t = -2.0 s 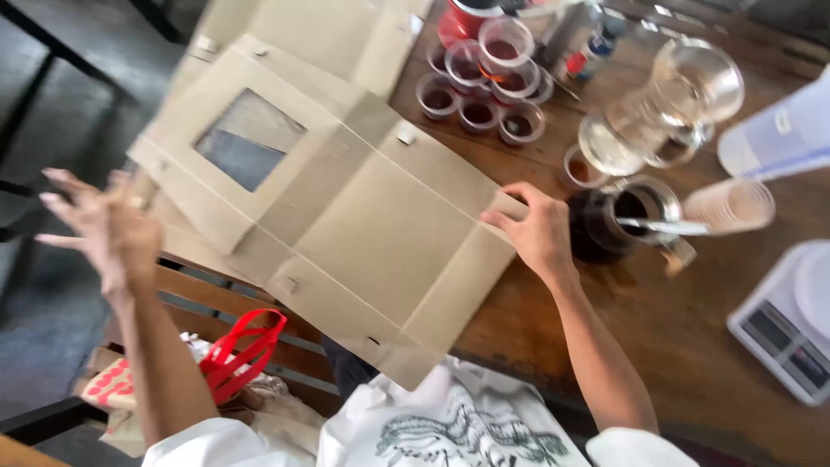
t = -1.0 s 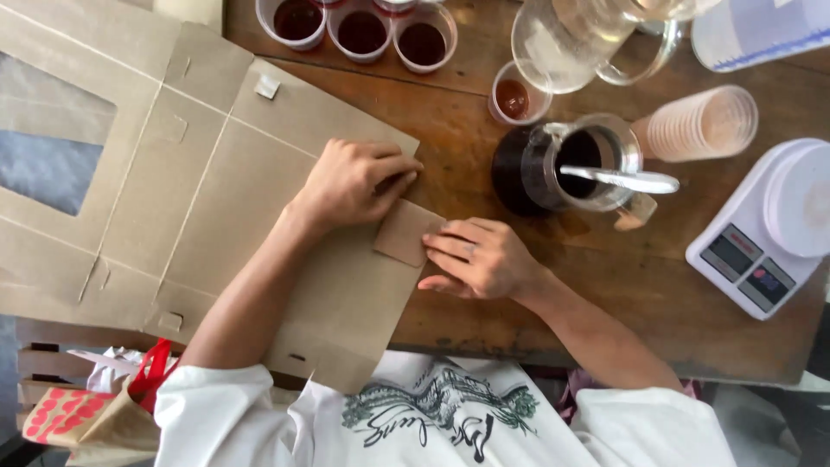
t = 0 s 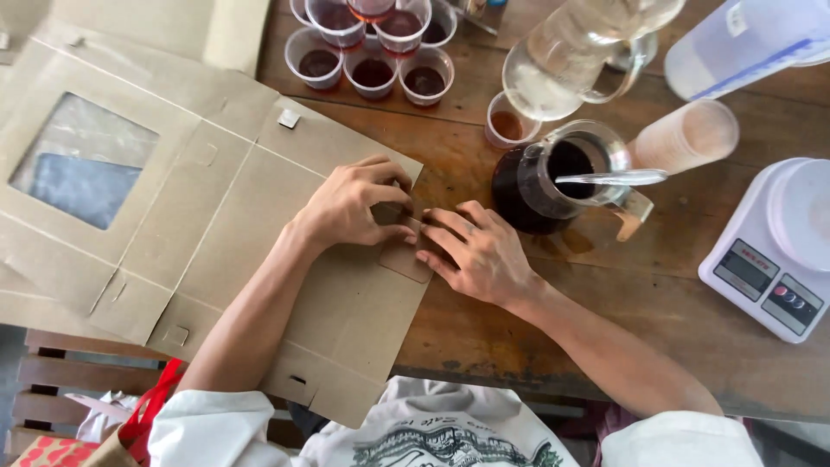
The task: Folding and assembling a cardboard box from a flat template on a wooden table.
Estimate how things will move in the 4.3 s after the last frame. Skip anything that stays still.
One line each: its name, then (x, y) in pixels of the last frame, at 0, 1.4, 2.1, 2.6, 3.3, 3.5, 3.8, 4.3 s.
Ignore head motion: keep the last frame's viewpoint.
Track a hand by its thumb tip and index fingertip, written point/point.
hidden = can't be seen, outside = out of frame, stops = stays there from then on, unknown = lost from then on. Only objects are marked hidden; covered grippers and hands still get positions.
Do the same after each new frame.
flat brown cardboard box template with window: (214, 217) (219, 226) (220, 216) (223, 224) (230, 211) stops
left hand: (416, 234)/(407, 213) (418, 236)/(376, 190) (410, 232)/(368, 187) (419, 241)/(383, 199) stops
right hand: (417, 250)/(422, 227) (449, 252)/(412, 254) (414, 368)/(350, 398) (411, 245)/(414, 220) (418, 247)/(431, 227) (420, 241)/(432, 221) (425, 248)/(438, 225) (438, 245)/(453, 233)

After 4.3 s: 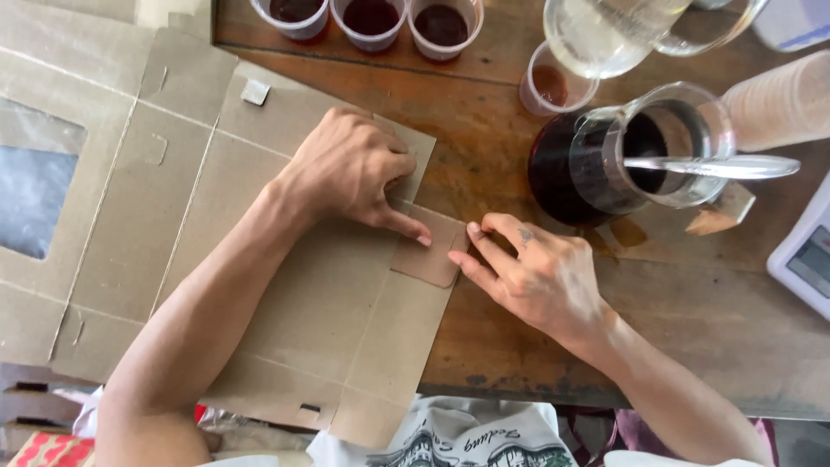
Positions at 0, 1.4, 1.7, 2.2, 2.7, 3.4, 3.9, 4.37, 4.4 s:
flat brown cardboard box template with window: (183, 218) (177, 245) (185, 228) (175, 243) (177, 245) (182, 242) (189, 231) (195, 225) (194, 226)
left hand: (429, 242)/(378, 188) (432, 241)/(374, 189) (439, 243)/(375, 184) (445, 240)/(377, 181) (446, 233)/(383, 178) (448, 230)/(381, 175) (450, 201)/(393, 162) (442, 182)/(443, 172) (443, 183)/(444, 172)
right hand: (454, 251)/(471, 234) (506, 306)/(536, 303) (413, 449)/(408, 409) (370, 464)/(343, 451) (383, 414)/(401, 383) (392, 407)/(390, 399) (417, 377)/(419, 371) (429, 362)/(431, 356) (430, 362)/(433, 356)

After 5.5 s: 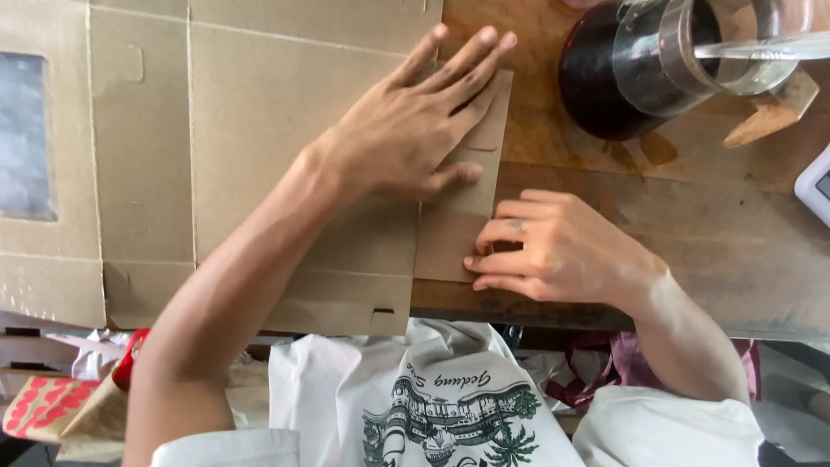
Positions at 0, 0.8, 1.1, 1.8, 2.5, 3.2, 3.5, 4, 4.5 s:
left hand: (489, 175)/(506, 71) (432, 241)/(510, 69) (431, 242)/(510, 71) (440, 241)/(508, 75) (438, 249)/(508, 75) (449, 238)/(510, 71) (444, 242)/(512, 76) (437, 243)/(510, 78) (435, 250)/(509, 78)
right hand: (474, 289)/(474, 273) (464, 281)/(465, 270) (444, 274)/(448, 247) (407, 281)/(455, 219) (461, 289)/(493, 216) (448, 315)/(449, 288) (429, 330)/(428, 282) (420, 317)/(425, 273) (469, 307)/(474, 287)

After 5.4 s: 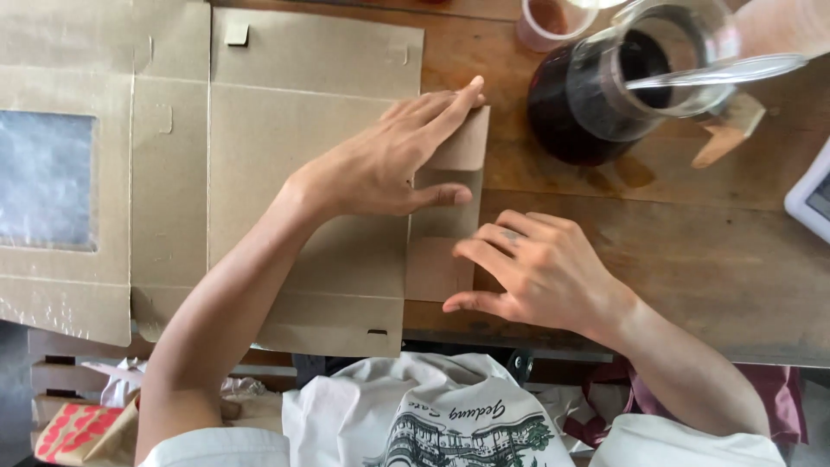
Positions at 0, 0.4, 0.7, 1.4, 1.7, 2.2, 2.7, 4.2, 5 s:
flat brown cardboard box template with window: (209, 185) (206, 188) (204, 187) (195, 188) (186, 192) (187, 189) (204, 186) (209, 179) (206, 174)
left hand: (475, 199)/(480, 84) (457, 139)/(479, 105) (430, 109)/(450, 92) (417, 66)/(408, 12) (421, 62)/(419, 45) (388, 71)/(390, 14) (378, 76)/(367, 43) (402, 169)/(385, 128) (390, 161)/(383, 127)
right hand: (440, 307)/(466, 254) (444, 310)/(460, 234) (463, 331)/(464, 271) (448, 348)/(443, 347) (430, 359)/(396, 356) (418, 355)/(381, 335) (404, 361)/(373, 303) (436, 172)/(409, 182) (442, 161)/(406, 171)

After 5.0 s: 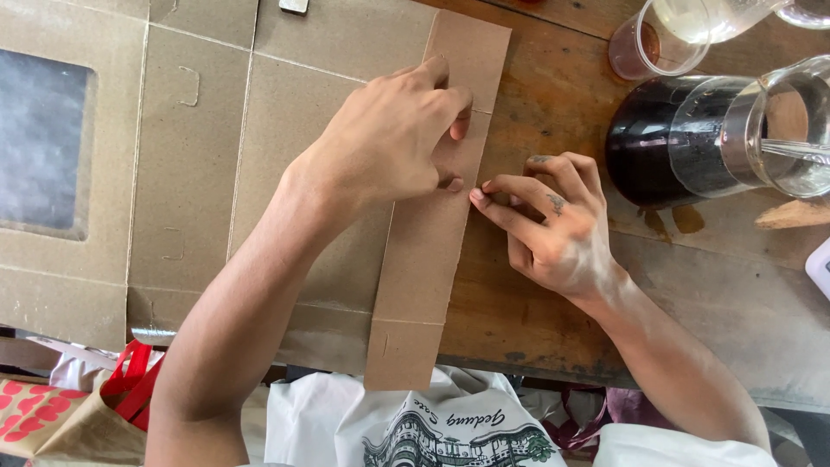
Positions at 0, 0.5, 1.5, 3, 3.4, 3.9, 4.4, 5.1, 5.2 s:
left hand: (449, 177)/(447, 139) (451, 179)/(447, 138) (451, 175)/(445, 139) (459, 179)/(446, 137) (460, 186)/(447, 138) (461, 189)/(448, 136) (461, 183)/(447, 135) (459, 185)/(463, 112) (457, 184)/(462, 112)
right hand: (514, 192)/(474, 196) (509, 189)/(481, 196) (474, 190)/(495, 172) (473, 177)/(496, 173) (493, 135)/(510, 127) (485, 108)/(495, 115) (489, 119)/(498, 119) (484, 136)/(496, 133) (484, 138)/(497, 135)

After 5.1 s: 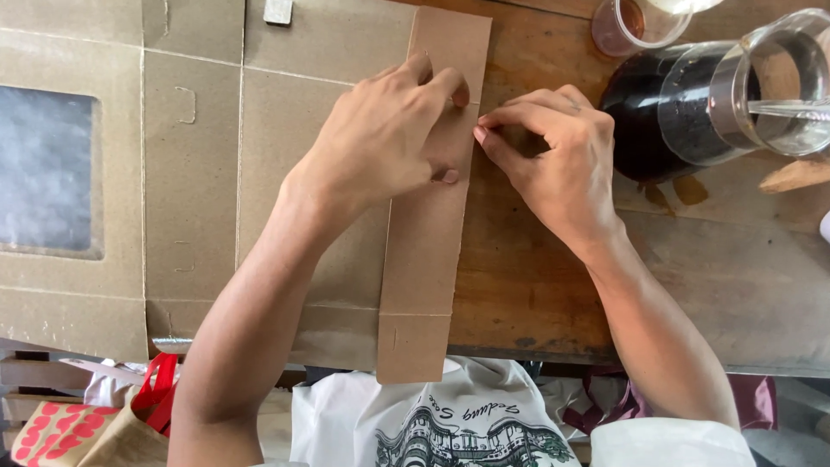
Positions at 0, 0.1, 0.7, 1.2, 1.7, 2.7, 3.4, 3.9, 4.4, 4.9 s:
right hand: (474, 127)/(485, 123) (474, 129)/(486, 125) (472, 137)/(485, 133) (468, 152)/(481, 151) (469, 175)/(482, 166) (463, 185)/(478, 178) (464, 217)/(479, 204) (460, 242)/(470, 233) (447, 285)/(454, 281) (443, 293)/(463, 302)

